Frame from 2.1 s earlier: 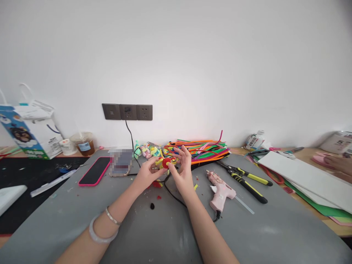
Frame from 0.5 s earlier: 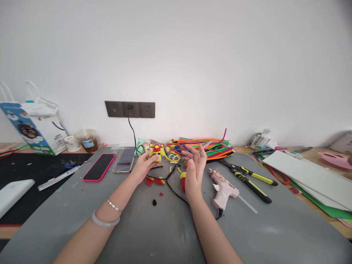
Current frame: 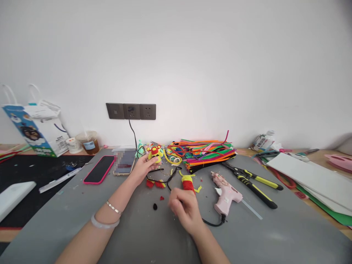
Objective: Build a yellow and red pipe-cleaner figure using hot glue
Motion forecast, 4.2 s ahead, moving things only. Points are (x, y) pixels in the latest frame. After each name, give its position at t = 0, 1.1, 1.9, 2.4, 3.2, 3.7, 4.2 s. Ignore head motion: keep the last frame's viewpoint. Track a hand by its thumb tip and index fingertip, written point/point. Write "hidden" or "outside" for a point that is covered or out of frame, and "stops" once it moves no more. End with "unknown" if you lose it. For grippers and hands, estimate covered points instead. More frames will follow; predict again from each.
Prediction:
yellow and red pipe-cleaner figure head: (155, 153) (120, 138) (162, 157) (160, 153) (163, 155) (151, 148) (152, 149)
left hand: (160, 158)/(158, 156) (127, 139)/(127, 139) (162, 164)/(158, 154) (160, 159)/(156, 154) (163, 160)/(158, 154) (151, 152)/(145, 148) (153, 153)/(146, 147)
right hand: (173, 197)/(173, 211) (173, 212)/(174, 230) (170, 213)/(170, 231) (173, 210)/(171, 221) (181, 157)/(178, 159) (225, 157)/(215, 158) (182, 166)/(178, 163)

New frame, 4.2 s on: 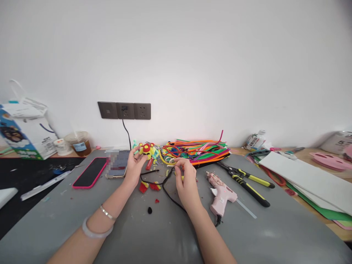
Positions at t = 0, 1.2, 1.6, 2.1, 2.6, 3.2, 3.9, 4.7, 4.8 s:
yellow and red pipe-cleaner figure head: (147, 150) (153, 154) (155, 157) (157, 160) (161, 162) (161, 163) (158, 161) (140, 149) (138, 148)
red and yellow pipe-cleaner figure body: (184, 188) (184, 188) (184, 188) (184, 188) (184, 188) (183, 186) (181, 180) (181, 188) (181, 188)
left hand: (148, 154)/(140, 147) (156, 160)/(148, 149) (158, 164)/(151, 152) (158, 166)/(154, 155) (159, 167)/(157, 155) (162, 169)/(157, 158) (164, 162)/(163, 161) (151, 154)/(147, 150) (148, 152)/(145, 148)
right hand: (177, 167)/(173, 165) (162, 216)/(160, 219) (157, 227)/(157, 230) (157, 226)/(156, 229) (157, 225)/(156, 229) (187, 185)/(188, 179) (181, 182)/(186, 170) (181, 185)/(183, 173) (182, 185)/(183, 175)

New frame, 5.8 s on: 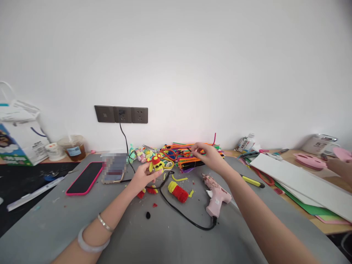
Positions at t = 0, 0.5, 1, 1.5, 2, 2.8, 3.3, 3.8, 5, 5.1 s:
yellow and red pipe-cleaner figure head: (156, 164) (158, 164) (156, 163) (161, 160) (171, 148) (112, 131) (151, 150) (153, 157) (151, 161) (151, 161)
long black pipe cleaner: hidden (207, 139) (192, 147) (192, 161) (185, 160) (153, 130) (209, 138) (198, 164) (201, 179) (199, 182)
bundle of multicolored pipe cleaners: (194, 154) (198, 144) (194, 153) (199, 155) (200, 155) (197, 154) stops
left hand: (164, 171)/(158, 171) (166, 173)/(160, 171) (164, 170)/(159, 170) (169, 167)/(168, 163) (180, 153)/(178, 153) (126, 134)/(123, 131) (158, 154)/(158, 151) (160, 163)/(161, 158) (152, 155)/(155, 164) (152, 155)/(154, 165)
right hand: (193, 151)/(193, 153) (201, 117)/(204, 119) (186, 124)/(189, 123) (177, 158)/(179, 163) (185, 164)/(188, 166) (196, 160)/(193, 159) (178, 152)/(175, 152) (176, 151)/(176, 157) (162, 164)/(163, 167) (161, 165)/(162, 167)

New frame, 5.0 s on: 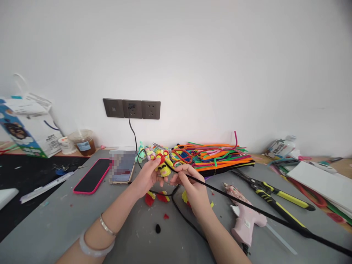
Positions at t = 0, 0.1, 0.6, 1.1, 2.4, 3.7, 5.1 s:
yellow and red pipe-cleaner figure head: (163, 164) (163, 165) (161, 166) (164, 170) (169, 182) (169, 179) (169, 172)
long black pipe cleaner: (231, 197) (227, 200) (233, 194) (232, 190) (230, 193) (230, 197) (239, 168)
left hand: (164, 158)/(167, 168) (165, 159)/(166, 169) (165, 164)/(168, 169) (168, 168)/(175, 165) (177, 182)/(176, 182) (178, 174)/(177, 178) (171, 163)/(176, 168)
right hand: (177, 169)/(177, 172) (176, 170)/(176, 173) (171, 174)/(171, 176) (175, 174)/(172, 178) (174, 173)/(177, 181) (180, 171)/(180, 174) (187, 166)/(189, 165)

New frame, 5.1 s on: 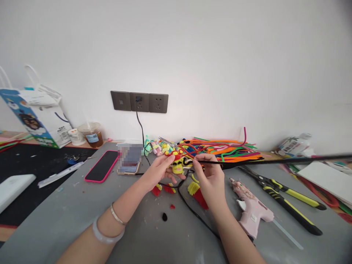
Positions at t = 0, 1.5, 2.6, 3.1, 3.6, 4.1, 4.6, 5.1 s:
yellow and red pipe-cleaner figure head: (177, 164) (177, 162) (175, 170) (175, 170) (175, 170) (175, 170) (174, 172) (176, 164)
long black pipe cleaner: (250, 162) (258, 164) (226, 187) (254, 170) (258, 158) (254, 170) (256, 183) (256, 181)
left hand: (179, 155)/(183, 161) (176, 162)/(175, 150) (185, 162)/(180, 172) (189, 172)/(182, 179) (183, 169)/(185, 171) (181, 165)/(181, 168) (173, 167)/(167, 168) (169, 167)/(171, 164)
right hand: (195, 160)/(196, 159) (194, 160)/(198, 163) (185, 163)/(188, 166) (186, 165)/(188, 167) (187, 162)/(191, 169) (187, 162)/(188, 165) (191, 159)/(193, 161) (191, 158)/(193, 162)

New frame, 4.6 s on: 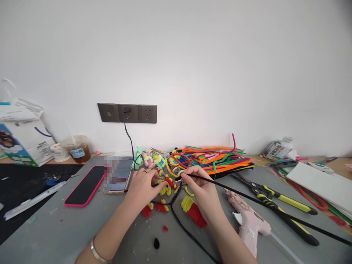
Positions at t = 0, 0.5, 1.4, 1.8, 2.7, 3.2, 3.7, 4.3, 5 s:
yellow and red pipe-cleaner figure head: (166, 188) (167, 178) (171, 179) (173, 180) (184, 189) (184, 190) (183, 190) (184, 191) (173, 183)
long black pipe cleaner: (247, 197) (248, 195) (245, 177) (247, 172) (204, 144) (200, 148) (201, 145) (199, 145) (214, 148)
left hand: (165, 182)/(159, 182) (161, 181)/(163, 178) (168, 180)/(172, 174) (169, 181)/(172, 176) (178, 193)/(180, 184) (178, 193)/(177, 183) (179, 193)/(179, 183) (180, 195)/(180, 184) (169, 186)/(171, 181)
right hand: (182, 173)/(184, 175) (182, 172)/(185, 176) (180, 176)/(182, 181) (182, 173)/(182, 176) (196, 170)/(188, 187) (194, 171)/(188, 188) (194, 172)/(189, 188) (194, 172)/(189, 189) (199, 168)/(188, 172)

